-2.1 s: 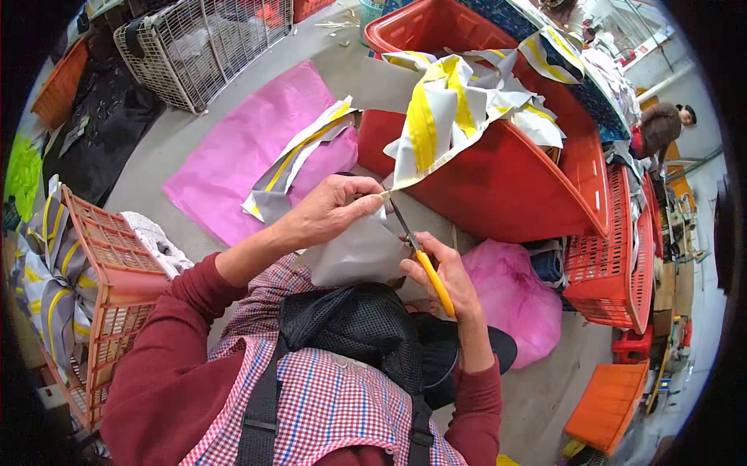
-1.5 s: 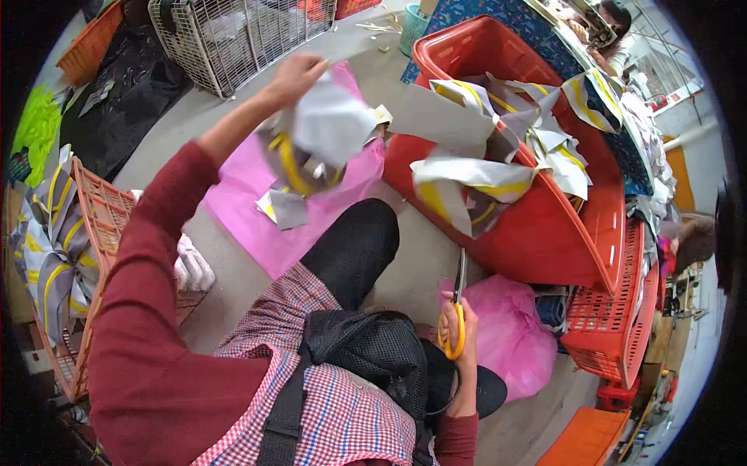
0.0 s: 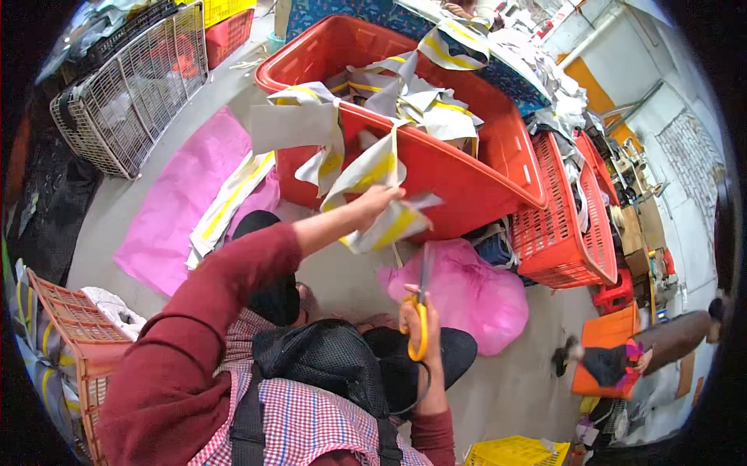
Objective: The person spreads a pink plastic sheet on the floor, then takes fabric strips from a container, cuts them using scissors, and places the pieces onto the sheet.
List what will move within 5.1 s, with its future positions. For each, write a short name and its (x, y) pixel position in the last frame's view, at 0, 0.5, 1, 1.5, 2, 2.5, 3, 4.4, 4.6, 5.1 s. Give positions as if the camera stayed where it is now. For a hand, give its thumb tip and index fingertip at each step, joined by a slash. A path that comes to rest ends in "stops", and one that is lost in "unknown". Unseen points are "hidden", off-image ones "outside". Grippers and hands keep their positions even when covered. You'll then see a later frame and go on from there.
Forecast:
yellow-handled scissors: (420, 304) (357, 270) (336, 246) (352, 238) (383, 279) (374, 270) (342, 268) hidden (359, 267) (384, 266)
gray fabric strip with yellow stripe: (376, 198) (289, 205) (274, 222) (300, 224) (326, 169) (300, 194) (256, 270) hidden (233, 120) (230, 194)
gray fabric strip with yellow stripe: hidden hidden hidden hidden (354, 124) (354, 124) (354, 124) (354, 124) (354, 124) (369, 176)
left hand: (399, 190)/(400, 196) (292, 201)/(298, 204) (280, 197)/(291, 209) (288, 199)/(299, 201) (357, 159)/(349, 159) (316, 204)/(319, 211) (284, 225)/(292, 230) unknown
right hand: (406, 303)/(405, 287) (342, 282)/(345, 260) (318, 257)/(327, 239) (334, 251)/(340, 240) (367, 284)/(370, 269) (354, 281)/(361, 254) (324, 288)/(335, 258) unknown

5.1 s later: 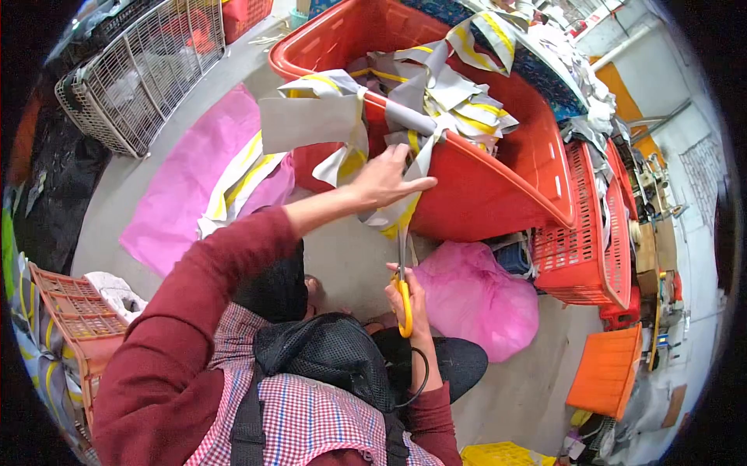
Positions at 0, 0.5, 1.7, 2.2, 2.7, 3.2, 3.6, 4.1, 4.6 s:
yellow-handled scissors: (403, 283) (449, 266) (429, 208) (357, 297) (349, 290) (397, 302) (399, 289) (408, 300) (378, 306)
gray fabric strip with yellow stripe: (399, 198) (379, 223) (311, 261) (277, 313) (251, 342) (320, 238) (363, 219) (331, 318) (274, 382)
left hand: (419, 179)/(405, 153) (362, 209)/(364, 209) (341, 246)/(348, 252) (309, 243)/(315, 253) (306, 253)/(313, 270) (363, 185)/(368, 173) (402, 180)/(395, 178) (362, 229)/(365, 228) (328, 266)/(331, 264)
right hand: (381, 287)/(388, 267) (421, 263)/(437, 247) (394, 206)/(415, 194) (342, 310)/(345, 283) (330, 300)/(336, 277) (379, 306)/(386, 288) (383, 295)/(389, 276) (388, 309)/(395, 283) (357, 324)/(366, 290)

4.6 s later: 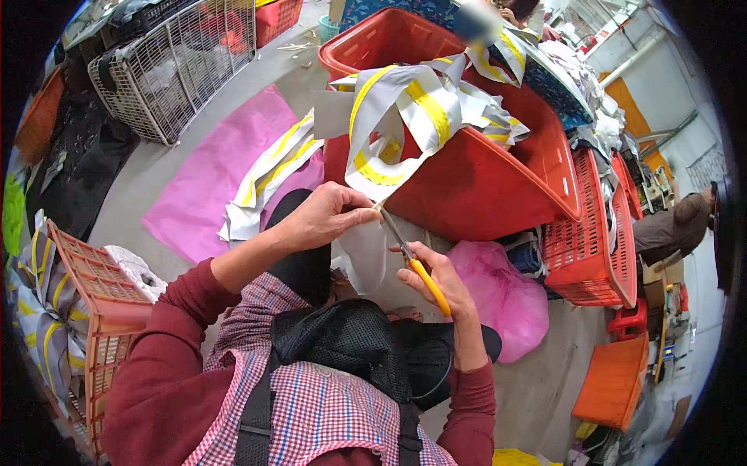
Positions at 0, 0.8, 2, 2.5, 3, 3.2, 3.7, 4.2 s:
yellow-handled scissors: (413, 261) (430, 272) (433, 263) (421, 257) (418, 260) (419, 258) (417, 258) (438, 261)
gray fabric strip with yellow stripe: (360, 250) (376, 250) (295, 93) (289, 61) (307, 75) (309, 54) (270, 163) (270, 169)
gray fabric strip with yellow stripe: (391, 134) (391, 134) (391, 134) (391, 134) (391, 134) (391, 134) (391, 134) (436, 158)
left hand: (376, 216)/(376, 219) (417, 200)/(412, 186) (294, 36)/(300, 40) (297, 11)/(308, 11) (315, 28)/(315, 22) outside (251, 171)/(250, 167) (442, 157)/(430, 146)
right hand: (395, 275)/(401, 249) (414, 276)/(418, 261) (422, 262)/(420, 254) (410, 257)/(409, 249) (407, 264)/(407, 255) (407, 261)/(406, 252) (406, 261)/(405, 251) (422, 260)/(425, 249)

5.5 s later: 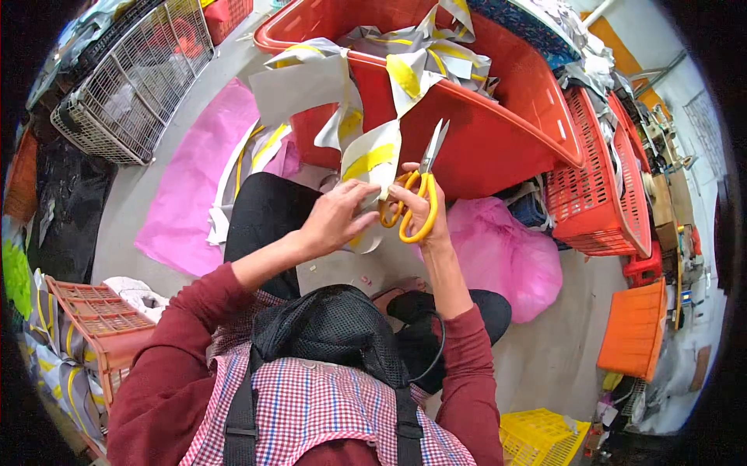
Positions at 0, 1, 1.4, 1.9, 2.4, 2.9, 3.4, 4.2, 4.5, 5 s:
yellow-handled scissors: (423, 183) (396, 213) (387, 240) (380, 220) (398, 220) (426, 239) (424, 244) (375, 229) (371, 230) (409, 228)
gray fabric strip with yellow stripe: (371, 169) (357, 160) (338, 204) (327, 198) (364, 174) (390, 150) (375, 193) (321, 241) (320, 241) (263, 119)
left hand: (371, 211)/(373, 195) (344, 185)/(347, 187) (332, 182)/(334, 191) (328, 172)/(339, 179) (322, 169)/(329, 168) (414, 113)/(404, 113) (366, 145)/(375, 141) (319, 184)/(329, 199) (319, 194)/(328, 213) (186, 5)/(193, 11)
right hand: (395, 186)/(405, 170) (374, 222)/(380, 200) (372, 245)/(374, 226) (368, 229)/(364, 209) (383, 227)/(387, 213) (407, 242)/(410, 224) (405, 249)/(407, 225) (360, 248)/(366, 221) (356, 245)/(358, 223) (396, 234)/(391, 223)

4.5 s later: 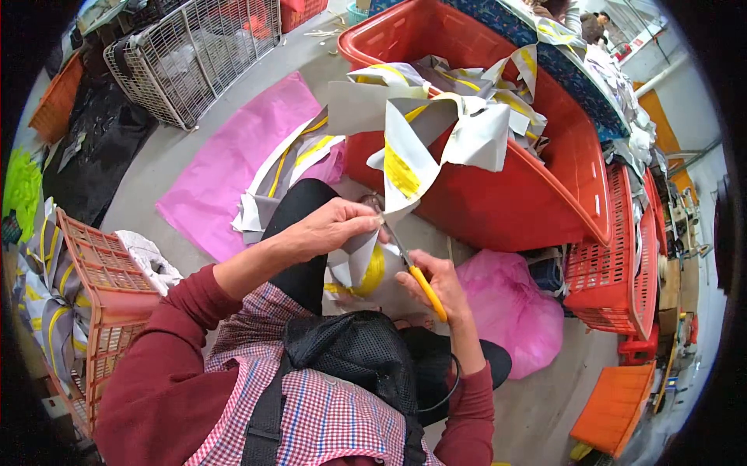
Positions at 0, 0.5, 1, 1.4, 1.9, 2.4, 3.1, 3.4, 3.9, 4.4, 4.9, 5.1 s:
yellow-handled scissors: (413, 268) (443, 272) (434, 266) (422, 267) (427, 271) (448, 285) (444, 323) (393, 293) (386, 246) (432, 230) (450, 231) (447, 251)
gray fabric strip with yellow stripe: (362, 266) (322, 124) (297, 20) (285, 147) stops
gray fabric strip with yellow stripe: (409, 157) (409, 157) (409, 157) (409, 157) (409, 157) (438, 127) (375, 266) (319, 263) (346, 192) (415, 142) (426, 166) (403, 199)
left hand: (378, 224)/(381, 243) outside outside (274, 186)/(274, 181) (390, 180)/(402, 175) (464, 159)/(450, 147) (364, 222)/(365, 218) (339, 219)/(341, 224) (343, 200)/(343, 207) (411, 154)/(411, 139) (406, 162)/(401, 161) (401, 164)/(398, 160)
right hand: (396, 279)/(402, 258) (429, 275)/(426, 262) (423, 267)/(419, 262) (412, 271)/(408, 262) (409, 278)/(418, 258) (427, 287)/(439, 263) (415, 331)/(428, 289) (373, 305)/(382, 272) (371, 254)/(376, 238) (410, 242)/(418, 215) (429, 244)/(436, 212) (424, 268)/(435, 232)

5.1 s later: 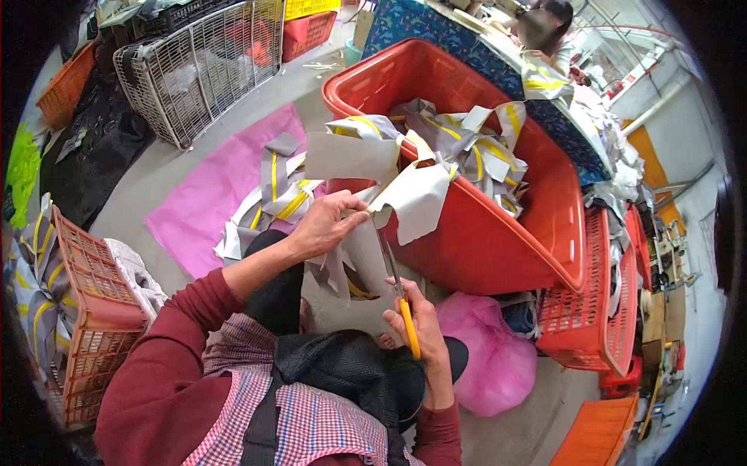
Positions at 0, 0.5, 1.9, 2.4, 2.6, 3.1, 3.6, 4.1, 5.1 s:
yellow-handled scissors: (403, 301) (374, 314) (416, 319) (367, 326) (352, 322) (350, 301) (409, 311) (369, 330) (393, 305)
gray fabric strip with yellow stripe: (356, 256) (321, 304) (363, 249) (306, 287) (298, 302) (307, 287) (352, 262) (314, 306) (276, 237)
left hand: (365, 217)/(364, 212) (322, 253)/(326, 254) (406, 191)/(400, 182) (310, 267)/(310, 266) (299, 273)/(302, 271) (298, 262)/(299, 261) (413, 228)/(404, 214) (314, 279)/(311, 277) (284, 154)/(278, 166)
right hand: (380, 315)/(393, 282) (351, 328)/(366, 304) (394, 323)/(405, 301) (347, 337)/(359, 307) (334, 335)/(340, 306) (335, 315)/(345, 297) (389, 314)/(398, 297) (348, 339)/(362, 309) (377, 307)/(381, 295)

